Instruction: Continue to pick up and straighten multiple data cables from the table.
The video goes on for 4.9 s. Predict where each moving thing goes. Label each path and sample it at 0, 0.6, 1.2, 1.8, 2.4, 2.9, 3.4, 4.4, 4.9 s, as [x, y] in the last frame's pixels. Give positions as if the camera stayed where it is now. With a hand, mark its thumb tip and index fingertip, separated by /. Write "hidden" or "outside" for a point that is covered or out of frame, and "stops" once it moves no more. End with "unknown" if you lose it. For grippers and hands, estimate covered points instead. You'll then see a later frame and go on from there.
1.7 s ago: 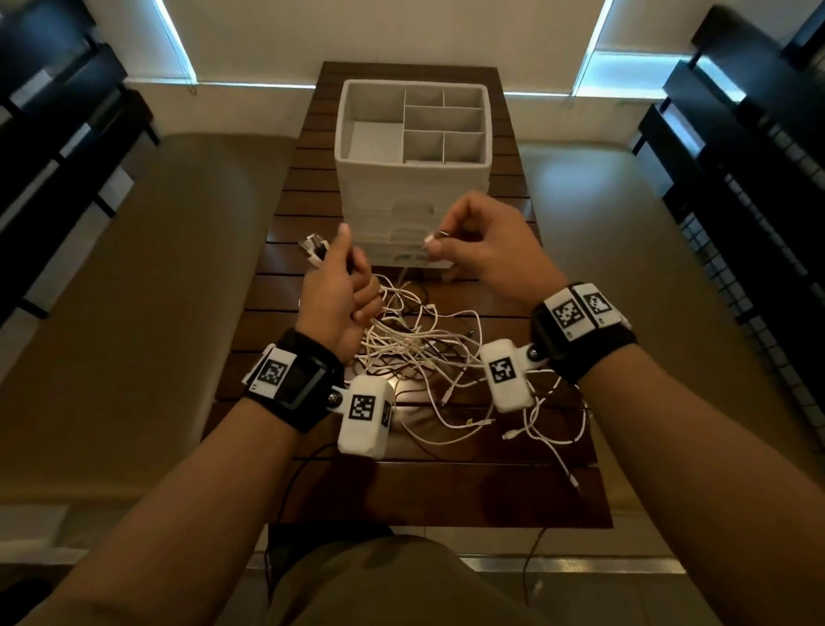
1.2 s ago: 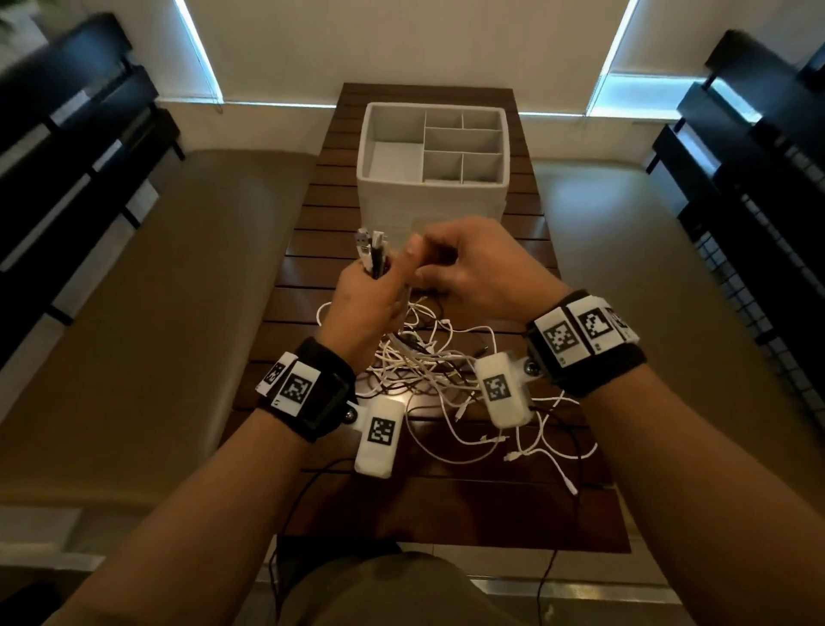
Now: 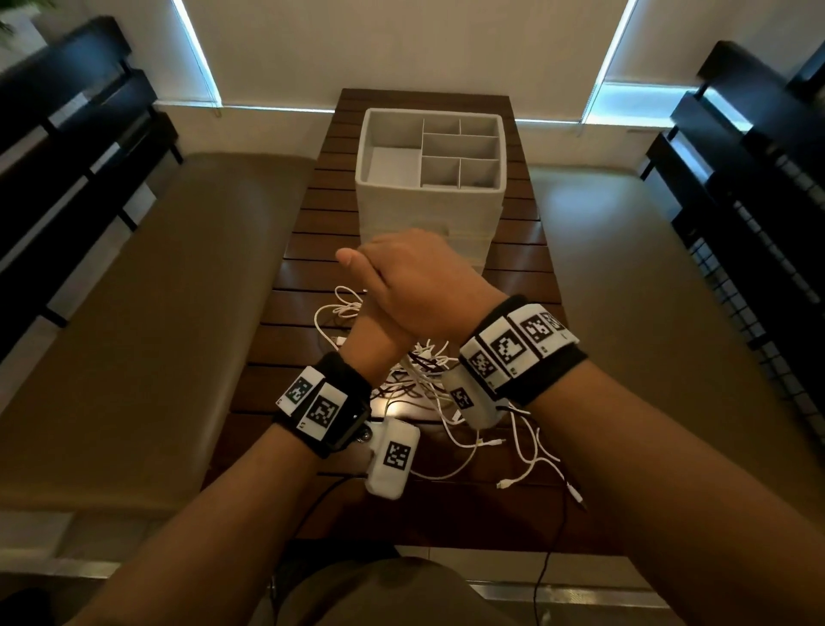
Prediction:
bundle of white and black data cables: [412, 361] [405, 360] [378, 319] [394, 328] [442, 311] [444, 269] [424, 287] [436, 278] [442, 279]
left hand: [411, 303]/[410, 290] [401, 279]/[413, 281] [324, 224]/[304, 267] [316, 243]/[295, 277] [462, 343]/[453, 338] [420, 287]/[407, 314] [396, 293]/[384, 317] [403, 294]/[386, 315] [410, 294]/[399, 318]
right hand: [342, 253]/[371, 288] [362, 231]/[358, 261] [394, 337]/[407, 345] [468, 339]/[483, 343] [456, 324]/[467, 327] [531, 283]/[552, 303] [493, 304]/[499, 345] [553, 258]/[548, 274] [557, 256]/[551, 274]

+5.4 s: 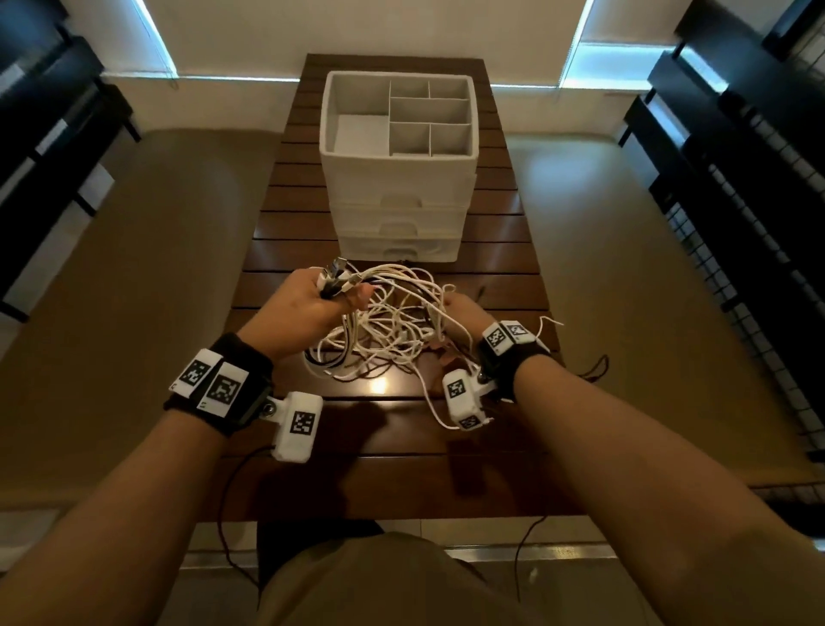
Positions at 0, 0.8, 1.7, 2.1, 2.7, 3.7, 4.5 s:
bundle of white and black data cables: [384, 276] [412, 278] [410, 286] [423, 284] [416, 299] [362, 283] [389, 358]
left hand: [372, 286]/[363, 314] [392, 293]/[381, 322] [395, 301]/[381, 327] [407, 297]/[389, 324] [400, 278]/[399, 298] [270, 168]/[281, 237] [329, 235]/[309, 288]
right hand: [433, 307]/[434, 318] [580, 220]/[567, 239] [511, 322]/[513, 325] [557, 258]/[562, 261] [435, 308]/[449, 314] [374, 297]/[395, 318] [513, 348]/[523, 350]

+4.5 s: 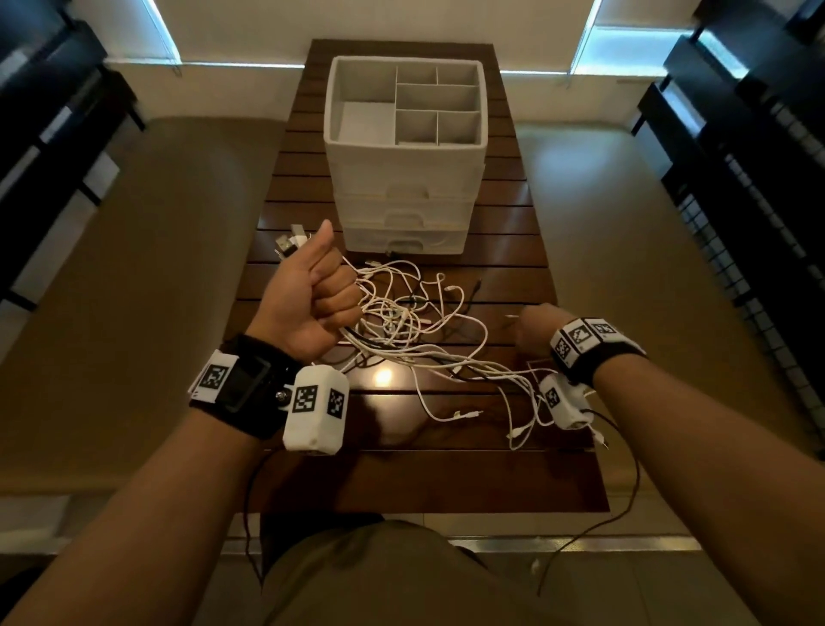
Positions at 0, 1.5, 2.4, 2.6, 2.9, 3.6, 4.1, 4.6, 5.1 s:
bundle of white and black data cables: [393, 354] [389, 337] [384, 321] [377, 334] [380, 345] [386, 345] [401, 353] [389, 336] [397, 324]
white USB cable: hidden [390, 253] [408, 268] [383, 194] [378, 192] [364, 201] [543, 40] [447, 171] [425, 209]
left hand: [333, 227]/[312, 282] [378, 218]/[384, 250] [401, 216]/[390, 233] [363, 197]/[403, 238] [351, 216]/[384, 242] [368, 239]/[381, 252] [334, 268]/[342, 274] [337, 230]/[330, 245] [329, 197]/[378, 219]
right hand: [520, 342]/[530, 345] [399, 275]/[410, 283] [396, 243]/[395, 252] [414, 178]/[402, 191] [410, 193]/[403, 207] [400, 198]/[388, 204] [593, 22]/[556, 32] [469, 135]/[448, 135] [434, 186]/[413, 193]

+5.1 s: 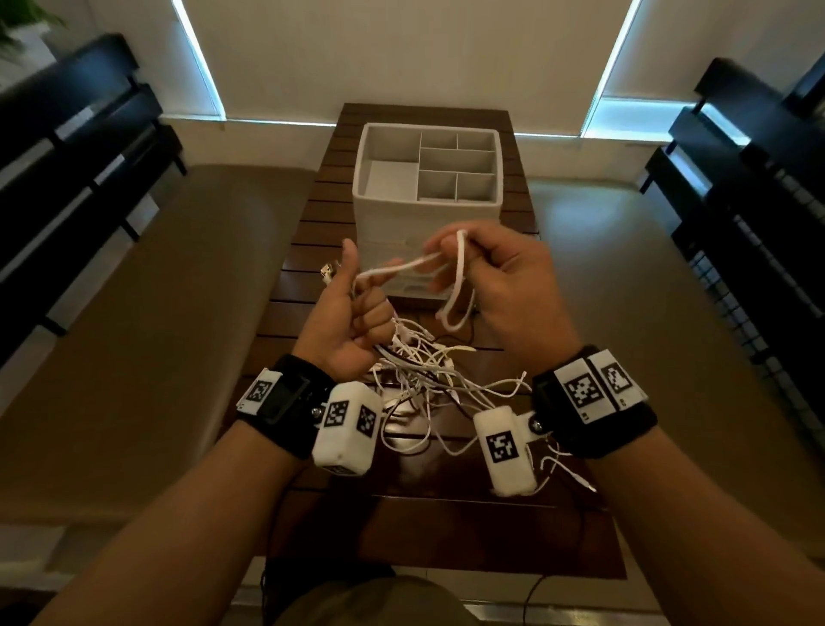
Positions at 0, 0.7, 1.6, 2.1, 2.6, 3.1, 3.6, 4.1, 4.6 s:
bundle of white and black data cables: [412, 368] [404, 360] [392, 372] [391, 366] [393, 376] [406, 378] [419, 389] [401, 362] [393, 334]
white USB cable: [445, 262] [444, 346] [411, 345] hidden hidden hidden hidden hidden hidden
left hand: [356, 248]/[400, 269] [363, 252]/[373, 281] [413, 302]/[400, 312] [408, 297]/[412, 321] [421, 311]/[413, 329] [420, 301]/[417, 328] [436, 322]/[444, 312] [403, 257]/[417, 272] [338, 232]/[312, 275]
right hand: [455, 244]/[435, 249] [501, 373]/[501, 386] [401, 271]/[393, 247] [400, 286]/[393, 275] [402, 287]/[399, 284] [387, 278]/[379, 261] [308, 267]/[359, 297] [368, 221]/[371, 223] [407, 349]/[425, 363]

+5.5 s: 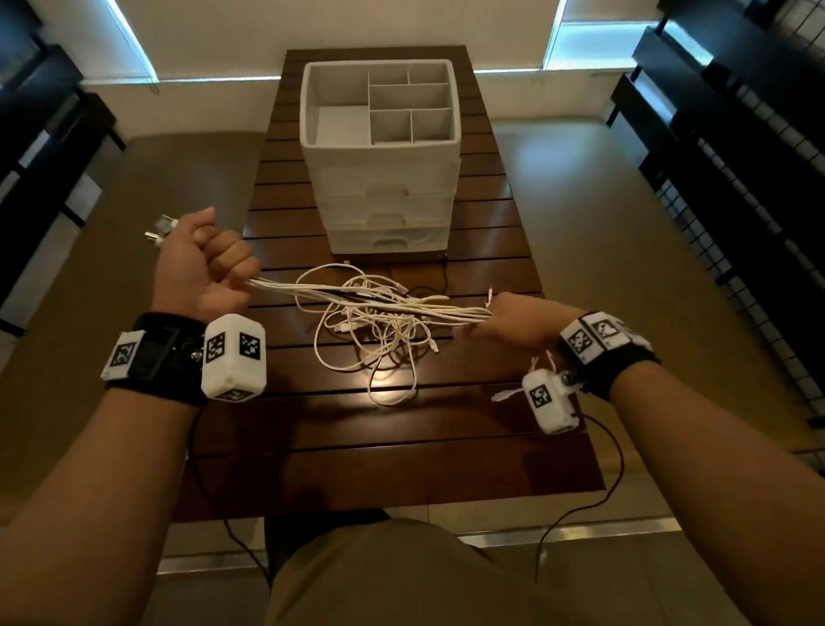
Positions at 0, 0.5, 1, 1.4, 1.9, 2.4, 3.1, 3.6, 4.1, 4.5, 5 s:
bundle of white and black data cables: [361, 299] [377, 266] [365, 325] [342, 327] [355, 331] [352, 303] [339, 292] [338, 298] [351, 315] [359, 315] [357, 310]
white USB cable: hidden hidden hidden [362, 288] [374, 244] [357, 239] [335, 270] [372, 241] [378, 190] [358, 249] [364, 119]
left hand: [219, 213]/[199, 246] [192, 201]/[179, 240] [242, 235]/[220, 268] [291, 240]/[272, 271] [329, 248]/[353, 253] [344, 206]/[354, 229] [301, 191]/[310, 220] [285, 174]/[268, 226] [307, 209]/[281, 257] [362, 210]/[357, 230] [310, 190]/[304, 235]
right hand: [455, 327]/[498, 341] [492, 272]/[518, 287] [468, 354]/[487, 345] [364, 296]/[379, 296] [366, 219]/[363, 222] [349, 226]/[353, 222] [341, 285]/[344, 277] [381, 236]/[375, 251] [381, 180]/[368, 170] [358, 209]/[347, 201] [385, 160]/[384, 175]

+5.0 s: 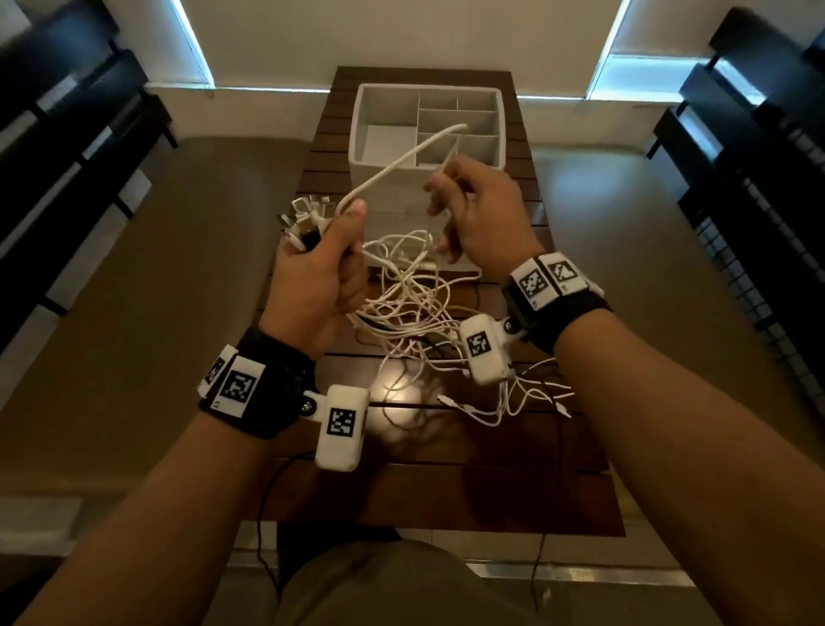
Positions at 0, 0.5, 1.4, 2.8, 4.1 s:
bundle of white and black data cables: [393, 329] [392, 340] [397, 324] [395, 361] [406, 318]
white USB cable: [419, 146] [428, 134] [221, 178] [464, 307] [506, 311]
left hand: [361, 210]/[351, 253] [365, 233]/[351, 255] [373, 200]/[388, 223] [358, 249]/[373, 277] [256, 184]/[269, 245]
right hand: [433, 185]/[429, 199] [449, 102]/[440, 109] [433, 214]/[423, 222] [525, 287]/[521, 291] [546, 333]/[574, 335]

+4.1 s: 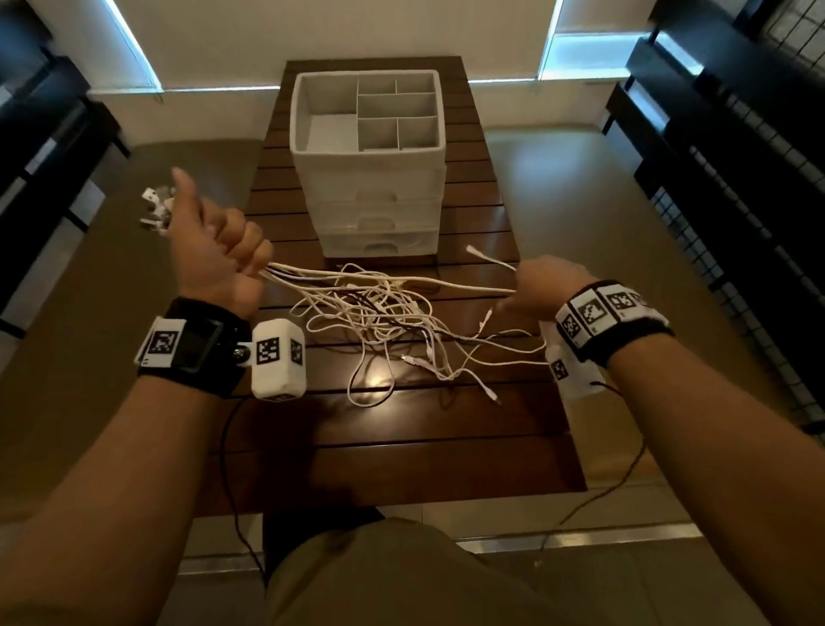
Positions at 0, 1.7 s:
bundle of white and black data cables: [355, 299] [361, 323]
left hand: [183, 176]/[204, 237] [358, 254]/[337, 273]
right hand: [497, 304]/[524, 305] [361, 206]/[329, 191]

